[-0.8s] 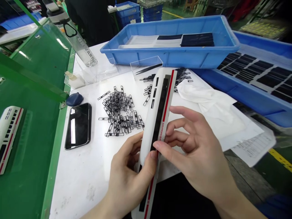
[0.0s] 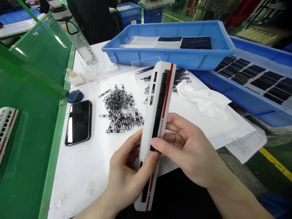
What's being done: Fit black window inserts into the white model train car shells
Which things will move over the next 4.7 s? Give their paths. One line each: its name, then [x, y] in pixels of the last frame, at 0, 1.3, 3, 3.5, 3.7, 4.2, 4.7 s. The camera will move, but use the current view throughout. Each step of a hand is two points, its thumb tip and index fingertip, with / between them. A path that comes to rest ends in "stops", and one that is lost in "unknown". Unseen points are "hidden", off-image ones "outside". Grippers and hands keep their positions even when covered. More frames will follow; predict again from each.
white train car shell with red stripe: [154, 137] [153, 141] [187, 172] [192, 176] [193, 178] [178, 182] [186, 185]
long dark window strip: [160, 109] [168, 109] [195, 141] [196, 149] [194, 148] [179, 154] [189, 153]
left hand: [155, 151]/[151, 129] [155, 161]/[148, 138] unknown
right hand: [152, 137]/[150, 128] [162, 124]/[176, 85] [197, 92]/[189, 96] [202, 86]/[192, 104] [196, 94]/[187, 110] [189, 120]/[179, 119] [211, 114]/[195, 107]

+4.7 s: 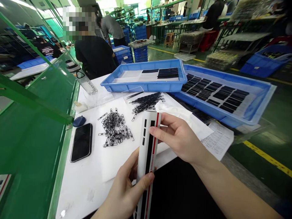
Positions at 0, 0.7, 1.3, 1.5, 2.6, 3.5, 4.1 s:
white train car shell with red stripe: [147, 167] [141, 168] [138, 162] [134, 159] [129, 162] [128, 161] [131, 169]
long dark window strip: [150, 149] [144, 144] [139, 137] [133, 135] hidden hidden hidden
left hand: [151, 169]/[147, 146] [149, 171]/[142, 140] [141, 167]/[133, 138] [141, 170]/[129, 137] [130, 157]/[128, 147] [114, 155]/[117, 147] [119, 161]/[126, 147]
right hand: [147, 126]/[146, 123] [140, 138]/[141, 140] [135, 146]/[134, 143] [133, 156]/[133, 155] [134, 170]/[136, 177] [137, 176]/[132, 185] [127, 167]/[117, 171]

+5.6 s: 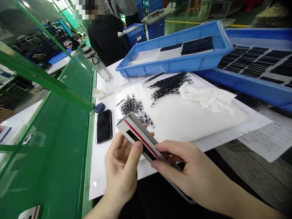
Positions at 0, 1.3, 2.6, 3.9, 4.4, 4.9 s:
white train car shell with red stripe: [153, 153] [167, 158] hidden outside outside outside
long dark window strip: hidden [154, 127] outside hidden hidden hidden
white train car shell with red stripe: [30, 214] [30, 214] [30, 214] [30, 214] [89, 184] [116, 171]
left hand: [141, 139]/[138, 126] [147, 142]/[136, 118] unknown
right hand: [154, 162]/[154, 167] [164, 163]/[158, 156] outside/[92, 206] unknown

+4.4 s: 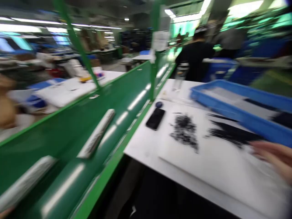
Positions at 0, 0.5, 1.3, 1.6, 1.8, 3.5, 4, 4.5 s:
white train car shell with red stripe: [158, 153] [189, 144] [201, 157] [202, 158] [197, 159] [183, 166] [181, 165] [184, 165]
black ladder-shaped window frame: hidden hidden [213, 139] [213, 139] [215, 138] hidden [219, 159] [231, 159]

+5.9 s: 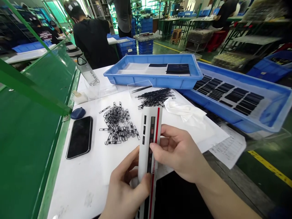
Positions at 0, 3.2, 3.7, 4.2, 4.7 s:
white train car shell with red stripe: [148, 164] [136, 140] stops
black ladder-shaped window frame: [151, 145] [150, 131] stops
long dark window strip: hidden [158, 141] [172, 170] hidden hidden
white wiping cloth: [187, 113] [187, 113] [188, 113] [148, 174] [147, 168]
left hand: [152, 167]/[146, 146] [151, 145]/[144, 138] [157, 173]/[145, 157] [168, 187]/[160, 175] [159, 181]/[148, 153]
right hand: [147, 146]/[146, 143] [166, 139]/[163, 147] [182, 105]/[178, 106] [149, 185]/[133, 182] [148, 191]/[135, 181]

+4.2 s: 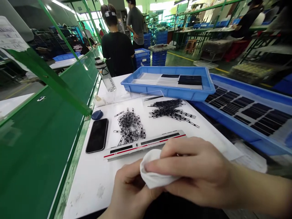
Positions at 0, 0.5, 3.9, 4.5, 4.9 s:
long dark window strip: hidden hidden [150, 134] [168, 121] [194, 106]
white wiping cloth: [157, 170] [156, 166] [196, 120] [183, 111] [183, 111]
left hand: [173, 185]/[167, 174] [166, 179]/[158, 155] [132, 124]/[128, 126] [153, 125]/[150, 125] [148, 139]/[152, 132]
right hand: [159, 178]/[147, 173] [157, 185]/[146, 175] [178, 101]/[174, 98] [176, 121]/[172, 117] [200, 104]/[194, 102]

